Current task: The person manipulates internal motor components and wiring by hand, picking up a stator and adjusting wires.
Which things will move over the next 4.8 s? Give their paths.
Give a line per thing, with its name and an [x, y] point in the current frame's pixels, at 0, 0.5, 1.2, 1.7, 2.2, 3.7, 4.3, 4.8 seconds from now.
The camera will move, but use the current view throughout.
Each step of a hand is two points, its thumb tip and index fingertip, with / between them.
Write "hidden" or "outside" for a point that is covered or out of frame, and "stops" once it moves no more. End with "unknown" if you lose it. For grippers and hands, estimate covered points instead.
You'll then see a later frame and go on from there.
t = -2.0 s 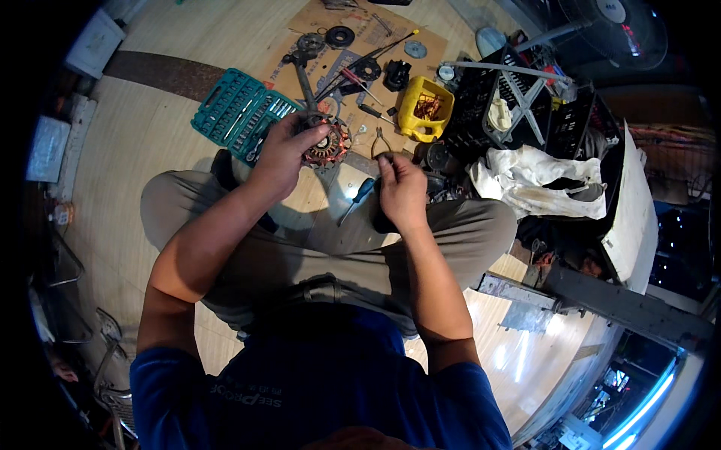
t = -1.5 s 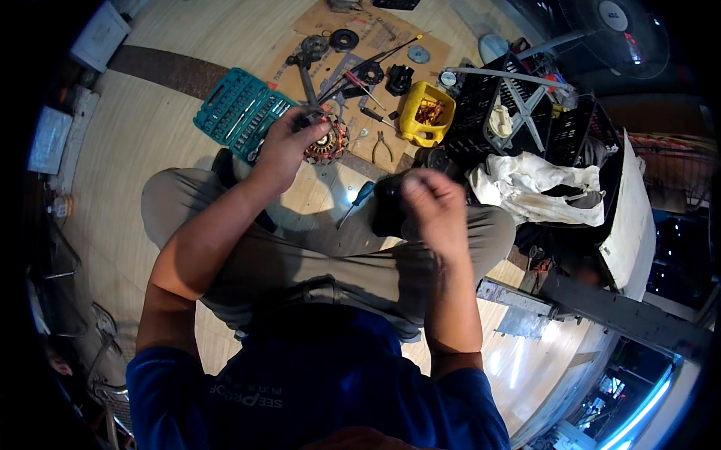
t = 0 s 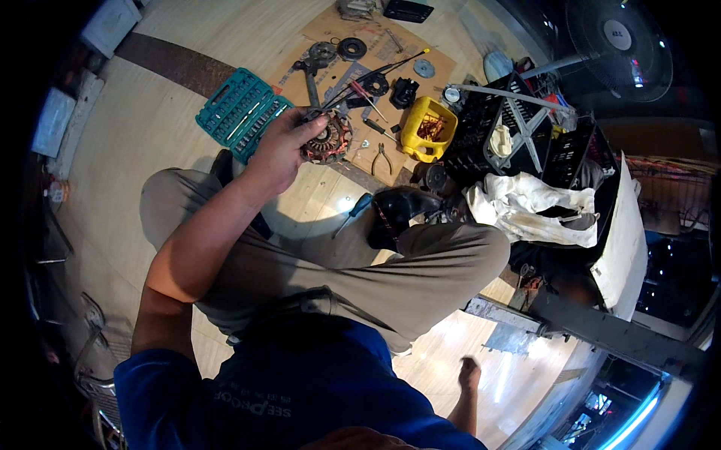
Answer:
round stator with copper windings: [327, 136] [345, 151] [334, 155] [330, 144] [334, 161] [338, 143] [332, 153] [331, 158]
thin copper wire: hidden hidden hidden hidden [462, 218] hidden [378, 196] [460, 173]
left hand: [322, 117]/[329, 118] [342, 134]/[346, 130] [334, 144]/[336, 135] [328, 127]/[334, 127] [336, 138]/[344, 140] [332, 129]/[330, 123] [327, 135]/[329, 130] [335, 147]/[337, 138]
right hand: [465, 363]/[461, 363] [423, 241]/[436, 218] [378, 196]/[378, 196] [357, 255]/[358, 250] [460, 220]/[458, 225] [359, 189]/[376, 164] [379, 201]/[377, 202] [454, 186]/[446, 187]

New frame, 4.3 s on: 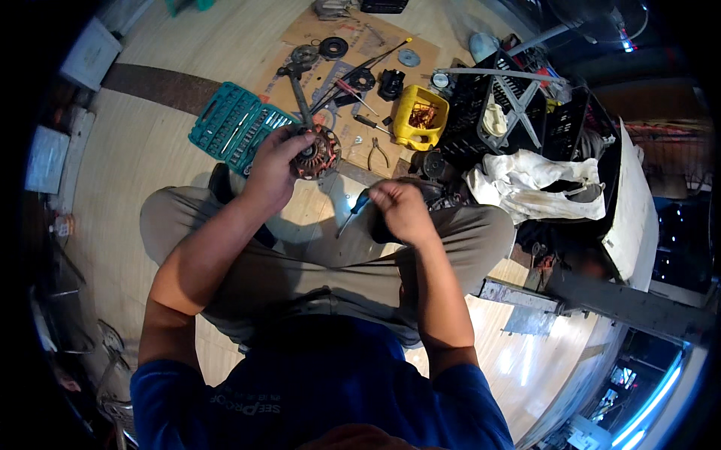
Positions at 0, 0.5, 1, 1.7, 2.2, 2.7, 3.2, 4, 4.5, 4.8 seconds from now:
round stator with copper windings: [317, 152] [318, 157] [301, 137] [320, 154] [321, 157] [314, 152] [318, 153] [309, 135] [293, 127] [311, 139]
thin copper wire: [371, 189] [449, 156] [384, 295] [363, 239] [346, 189] [340, 247] [413, 211] hidden hidden hidden
left hand: [309, 135]/[312, 130] [319, 146]/[321, 137] [294, 120]/[299, 120] [315, 138]/[313, 130] [320, 147]/[314, 136] [310, 138]/[312, 130] [314, 134]/[321, 130] [302, 119]/[315, 119] [278, 110]/[288, 107] [303, 120]/[308, 120]
right hand: [372, 194]/[370, 195] [444, 169]/[437, 172] [402, 308]/[399, 304] [499, 288]/[503, 274] [355, 193]/[358, 189] [349, 249]/[350, 247] [418, 211]/[418, 214] [482, 247]/[486, 253] [462, 392]/[471, 389] [497, 308]/[512, 290]

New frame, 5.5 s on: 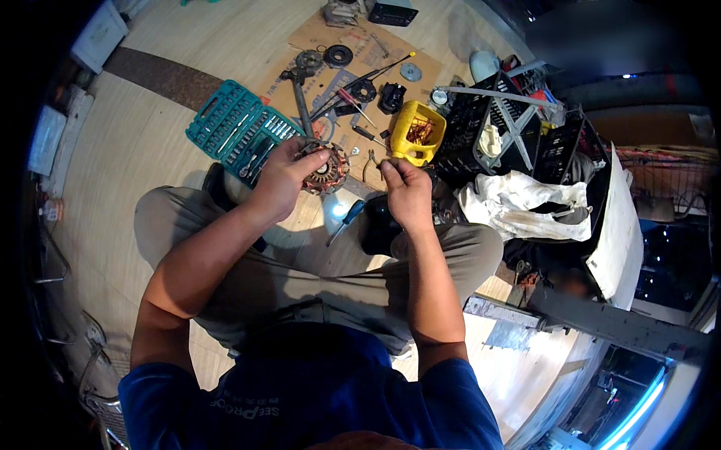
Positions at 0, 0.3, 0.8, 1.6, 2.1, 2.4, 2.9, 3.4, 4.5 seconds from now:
round stator with copper windings: [323, 168] [311, 148] [325, 160] [318, 150] [331, 161] [327, 160] [323, 160] [313, 149] [306, 159]
thin copper wire: [381, 164] hidden hidden hidden [358, 177] [357, 190] [395, 174] [345, 266] [374, 228]
left hand: [324, 150]/[325, 146] [308, 135]/[312, 133] [324, 142]/[331, 141] [317, 137]/[314, 132] [332, 149]/[328, 136] [323, 143]/[333, 144] [324, 142]/[328, 142] [311, 130]/[318, 133] [308, 140]/[306, 136]
right hand: [382, 171]/[382, 173] [335, 237]/[336, 235] [429, 189]/[431, 193] [486, 305]/[493, 289] [359, 179]/[364, 178] [361, 192]/[361, 195] [397, 182]/[393, 187] [349, 270]/[351, 270] [375, 230]/[379, 236]

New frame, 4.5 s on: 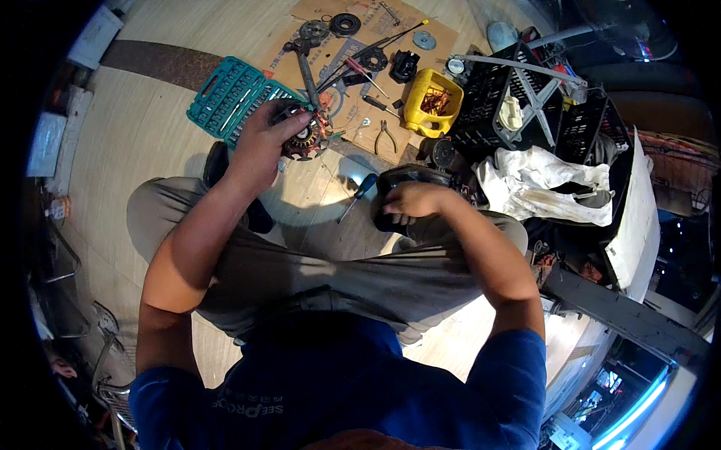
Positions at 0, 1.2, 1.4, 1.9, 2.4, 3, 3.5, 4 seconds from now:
round stator with copper windings: [304, 133] [311, 135] [323, 129] [335, 132] [336, 136] [337, 140] [335, 137] [311, 123]
yellow-handled pliers: [384, 135] [366, 139] [383, 145] [373, 156] [368, 159] [367, 164] [363, 161] [386, 145]
left hand: [305, 112]/[305, 108] [306, 106]/[306, 101] [317, 108]/[319, 105] [338, 119]/[333, 112] [340, 127]/[334, 118] [345, 133]/[334, 123] [342, 129]/[335, 116] [316, 104]/[312, 103]
right hand: [386, 207]/[391, 213] [365, 147]/[366, 146] [383, 145]/[376, 151] [377, 171]/[386, 171] [368, 173]/[378, 176] [367, 177]/[380, 176] [362, 174]/[376, 176] [384, 155]/[392, 161]

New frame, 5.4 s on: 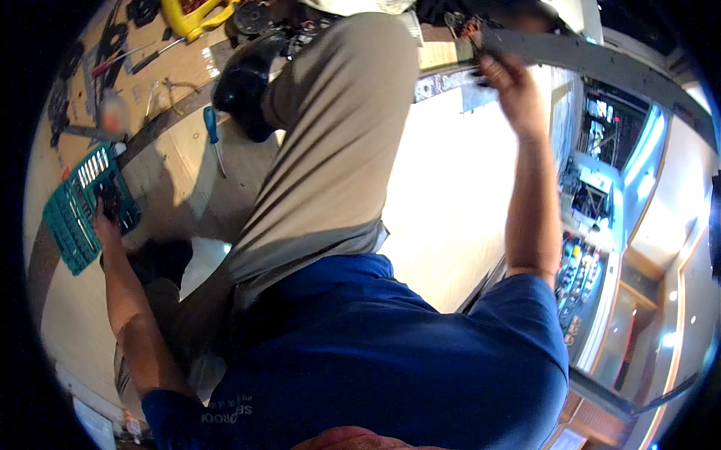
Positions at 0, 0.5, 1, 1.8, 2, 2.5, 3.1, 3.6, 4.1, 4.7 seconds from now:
round stator with copper windings: [108, 200] [100, 201] [100, 192] [107, 218] stops
thin copper wire: hidden [381, 203] [436, 227] hidden hidden hidden [86, 198] [65, 245] [63, 275] [61, 237]
left hand: [112, 203]/[101, 195] [81, 193]/[84, 190] [79, 176]/[83, 163] [69, 207]/[103, 170] [36, 228]/[41, 215] unknown
right hand: [481, 64]/[476, 58] [394, 211]/[388, 184] [614, 192]/[608, 185] [202, 232]/[199, 210] [200, 258]/[198, 246] [180, 249]/[160, 208] unknown

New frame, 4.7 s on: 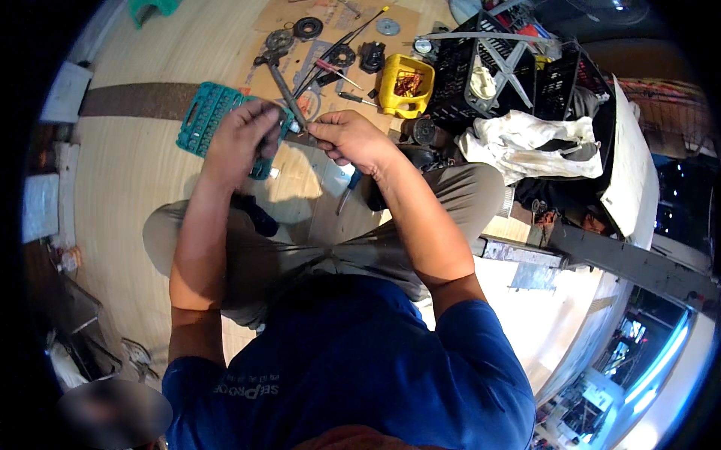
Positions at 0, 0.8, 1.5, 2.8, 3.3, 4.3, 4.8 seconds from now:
thin copper wire: [295, 121] [310, 154] [344, 169] [376, 161] [350, 169] [367, 164] [358, 167]
left hand: [277, 111]/[282, 119] [291, 115]/[305, 114] [333, 133]/[347, 134] [365, 171]/[360, 176] [341, 131]/[353, 135] [361, 154]/[367, 161] [347, 137]/[363, 136]
right hand: [309, 127]/[309, 137] [313, 166]/[313, 171] [342, 182]/[341, 187] [381, 158]/[382, 166] [355, 179]/[353, 183] [372, 172]/[370, 175] [357, 181]/[356, 186]

